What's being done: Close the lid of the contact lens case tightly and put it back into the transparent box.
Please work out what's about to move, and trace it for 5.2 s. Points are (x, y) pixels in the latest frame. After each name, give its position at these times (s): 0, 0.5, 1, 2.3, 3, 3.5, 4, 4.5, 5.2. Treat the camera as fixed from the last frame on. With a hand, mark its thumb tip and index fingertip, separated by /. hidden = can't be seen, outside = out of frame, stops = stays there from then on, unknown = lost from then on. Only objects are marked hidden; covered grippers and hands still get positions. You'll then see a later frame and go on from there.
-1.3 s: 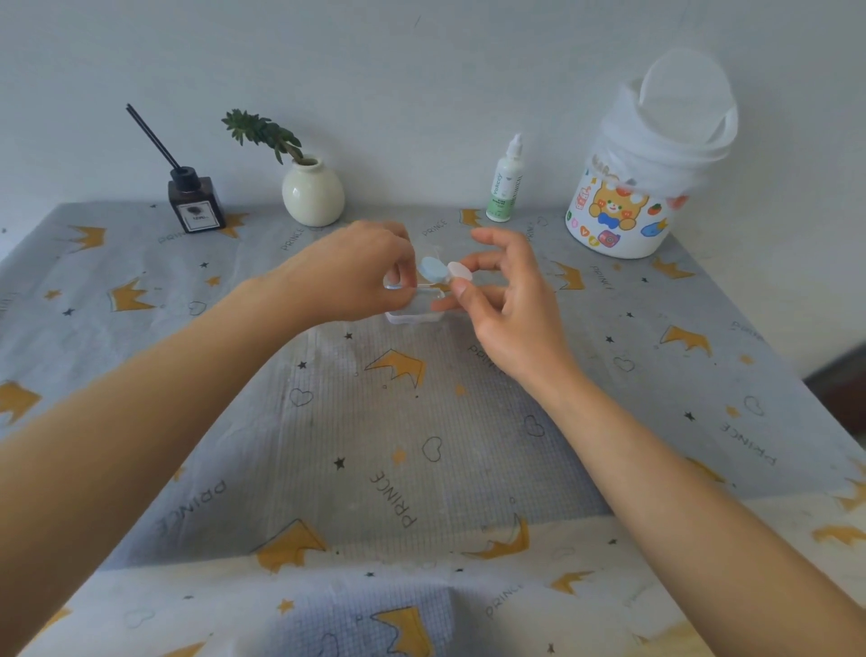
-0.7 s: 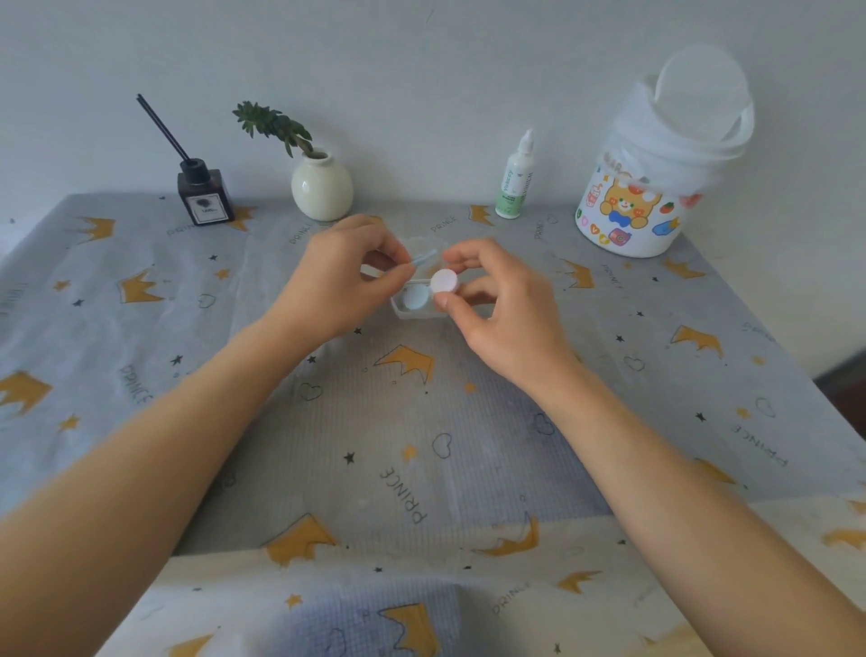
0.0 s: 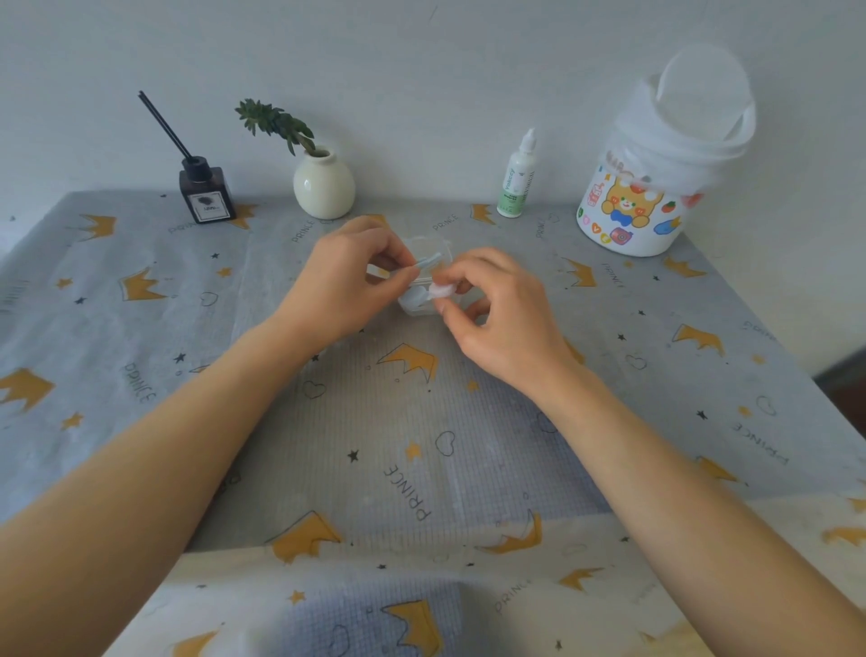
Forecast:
small light blue tweezers: (426, 261) (431, 264) (435, 266) (439, 268) (428, 284) (426, 284) (425, 287) (432, 287) hidden
left hand: (409, 270)/(407, 264) (413, 273)/(410, 265) (415, 275)/(415, 269) (423, 267)/(430, 255) (442, 325)/(406, 227) (439, 316)/(410, 224) (439, 317)/(412, 225) (442, 320)/(412, 228) (423, 326)/(411, 238)
right hand: (445, 299)/(441, 288) (427, 309)/(427, 284) (435, 307)/(434, 290) (449, 275)/(445, 251) (447, 283)/(443, 281) (445, 285)/(442, 279) (443, 285)/(441, 286) (460, 260)/(452, 222) (453, 287)/(446, 286)

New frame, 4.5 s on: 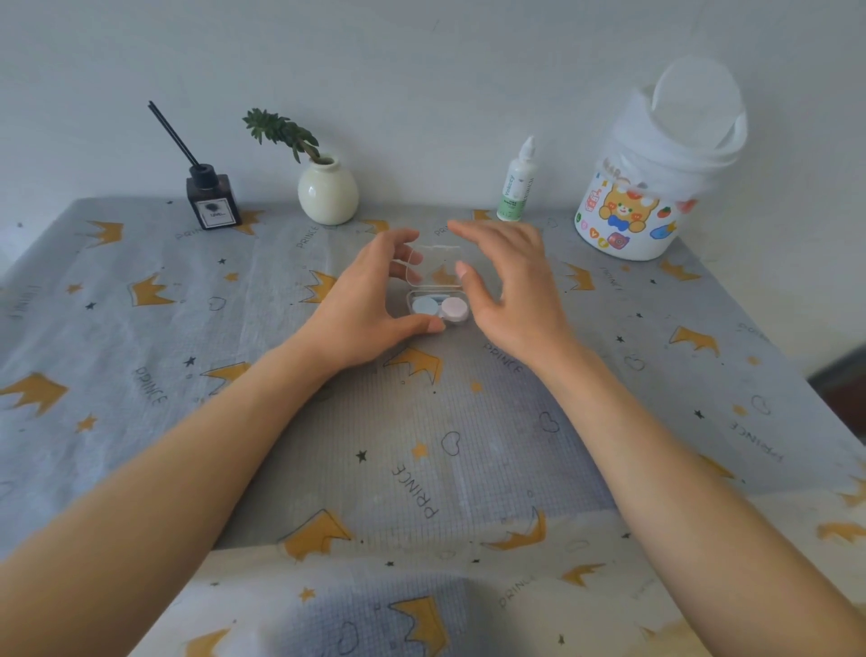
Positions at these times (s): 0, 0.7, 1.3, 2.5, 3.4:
blue and pink contact lens case: (440, 307) (440, 307) (436, 309) (440, 307) (442, 208)
transparent hinged plastic box: (438, 294) (435, 302) (436, 304) (439, 302) (441, 206)
left hand: (446, 323)/(416, 234) (428, 330)/(415, 243) (421, 324)/(417, 249) (423, 324)/(417, 250) (412, 299)/(405, 240)
right hand: (463, 264)/(455, 228) (456, 291)/(450, 290) (452, 313)/(448, 310) (429, 323)/(449, 277) (436, 213)/(453, 192)

